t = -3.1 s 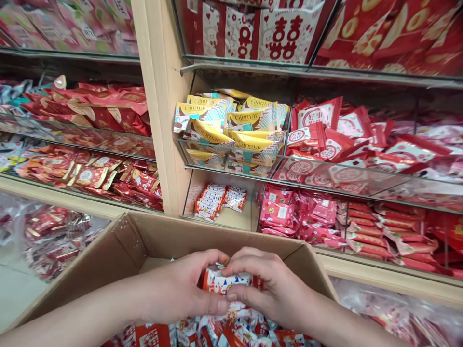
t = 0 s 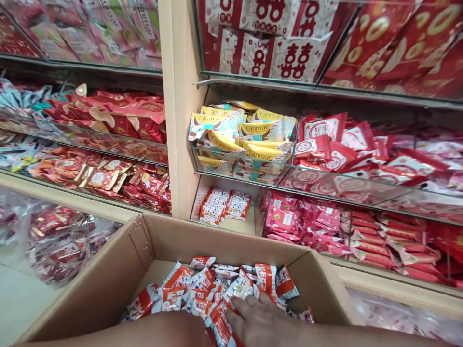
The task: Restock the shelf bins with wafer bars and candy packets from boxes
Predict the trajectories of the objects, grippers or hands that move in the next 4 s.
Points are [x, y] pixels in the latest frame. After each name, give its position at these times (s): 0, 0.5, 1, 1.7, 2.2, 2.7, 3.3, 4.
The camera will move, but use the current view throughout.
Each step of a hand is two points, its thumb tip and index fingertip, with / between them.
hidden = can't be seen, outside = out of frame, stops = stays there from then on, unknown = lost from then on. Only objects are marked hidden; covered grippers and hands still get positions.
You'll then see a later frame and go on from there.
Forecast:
bunch of orange and white candy packets: hidden [247, 313] [243, 254] [243, 249] [236, 242] [235, 239] [246, 231] [241, 270]
right hand: [239, 340]/[227, 318] [237, 323]/[239, 300] [253, 252]/[254, 245] [256, 250]/[260, 232] [279, 236]/[286, 225] [261, 257]/[258, 239] [282, 232]/[290, 220] [251, 285]/[237, 249]

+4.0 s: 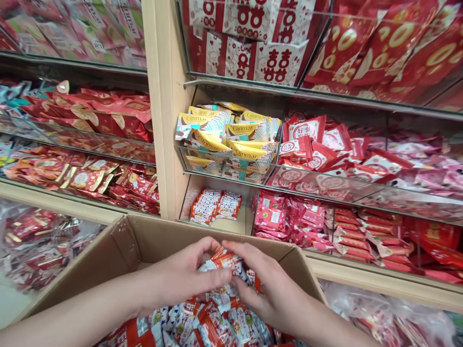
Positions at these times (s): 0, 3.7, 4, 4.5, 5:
left hand: [232, 260]/[230, 262] outside [179, 343]/[184, 339] [187, 308]/[194, 302] [197, 291]/[201, 288]
right hand: [236, 283]/[222, 248] outside/[211, 315] outside/[186, 340] unknown

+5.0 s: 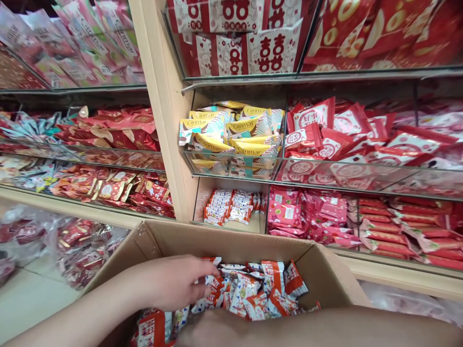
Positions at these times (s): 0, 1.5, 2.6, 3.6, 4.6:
bunch of orange and white candy packets: hidden [218, 227] [213, 225] [218, 274] [208, 213]
left hand: [212, 289]/[217, 286] [213, 234]/[208, 204] [209, 210]/[214, 210] [225, 287]/[221, 219] [198, 269]/[209, 226]
right hand: outside [228, 224]/[225, 221] [217, 232]/[226, 225] [225, 294]/[219, 262] [212, 223]/[214, 217]

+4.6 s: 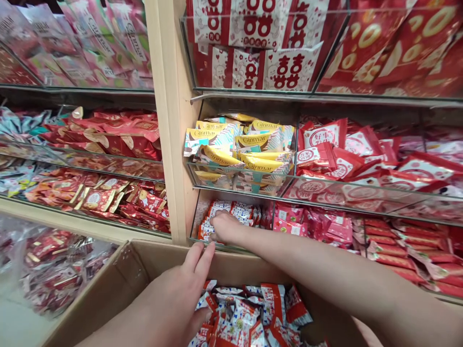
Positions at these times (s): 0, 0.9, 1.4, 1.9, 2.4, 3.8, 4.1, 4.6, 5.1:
bunch of orange and white candy packets: hidden hidden hidden hidden hidden [220, 245] [221, 240] [217, 255] [218, 254]
left hand: [198, 300]/[211, 245] [191, 331]/[208, 255] [192, 318]/[209, 248] [190, 286]/[212, 248] [199, 279]/[214, 248] [213, 243]/[208, 224] [212, 239]/[207, 225] [218, 264]/[221, 223] [222, 246]/[229, 243]
right hand: [212, 240]/[214, 232] [222, 238]/[217, 229] [237, 225]/[234, 223] outside outside [237, 242]/[239, 257] [234, 262]/[235, 245] [226, 286]/[228, 264] [231, 260]/[235, 266]

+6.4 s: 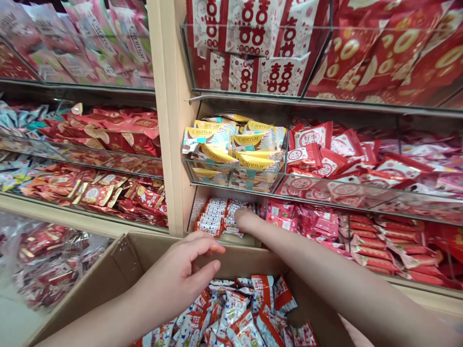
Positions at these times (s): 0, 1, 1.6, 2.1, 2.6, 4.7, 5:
bunch of orange and white candy packets: hidden hidden hidden outside [217, 270] [231, 221] [231, 219]
left hand: [217, 261]/[227, 258] [209, 342]/[220, 335] outside outside [219, 245]/[217, 253] [211, 244]/[216, 238] [212, 249]/[217, 244]
right hand: [231, 223]/[234, 220] [233, 232]/[235, 219] [232, 213]/[236, 208] [215, 304]/[220, 295] [230, 259]/[228, 276] [229, 226]/[232, 222] [231, 221]/[233, 215]

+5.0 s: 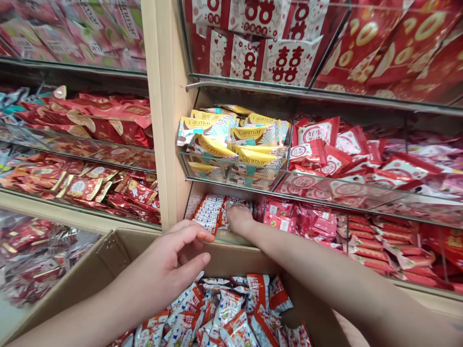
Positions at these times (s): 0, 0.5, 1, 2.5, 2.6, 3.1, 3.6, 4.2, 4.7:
bunch of orange and white candy packets: hidden hidden hidden [220, 274] [220, 287] [222, 251] [230, 223] [229, 221] hidden
left hand: [207, 251]/[213, 245] [211, 282]/[219, 282] [179, 338]/[185, 326] [220, 286]/[219, 274] [219, 291]/[215, 289] [223, 259]/[217, 247] [215, 269]/[217, 265] outside/[225, 330] outside
right hand: [227, 220]/[229, 213] [228, 235]/[232, 210] outside/[236, 329] [224, 287]/[233, 274] [221, 295]/[231, 282] [227, 258]/[231, 245] [228, 224]/[231, 222] [231, 236]/[233, 218] [231, 217]/[235, 216]

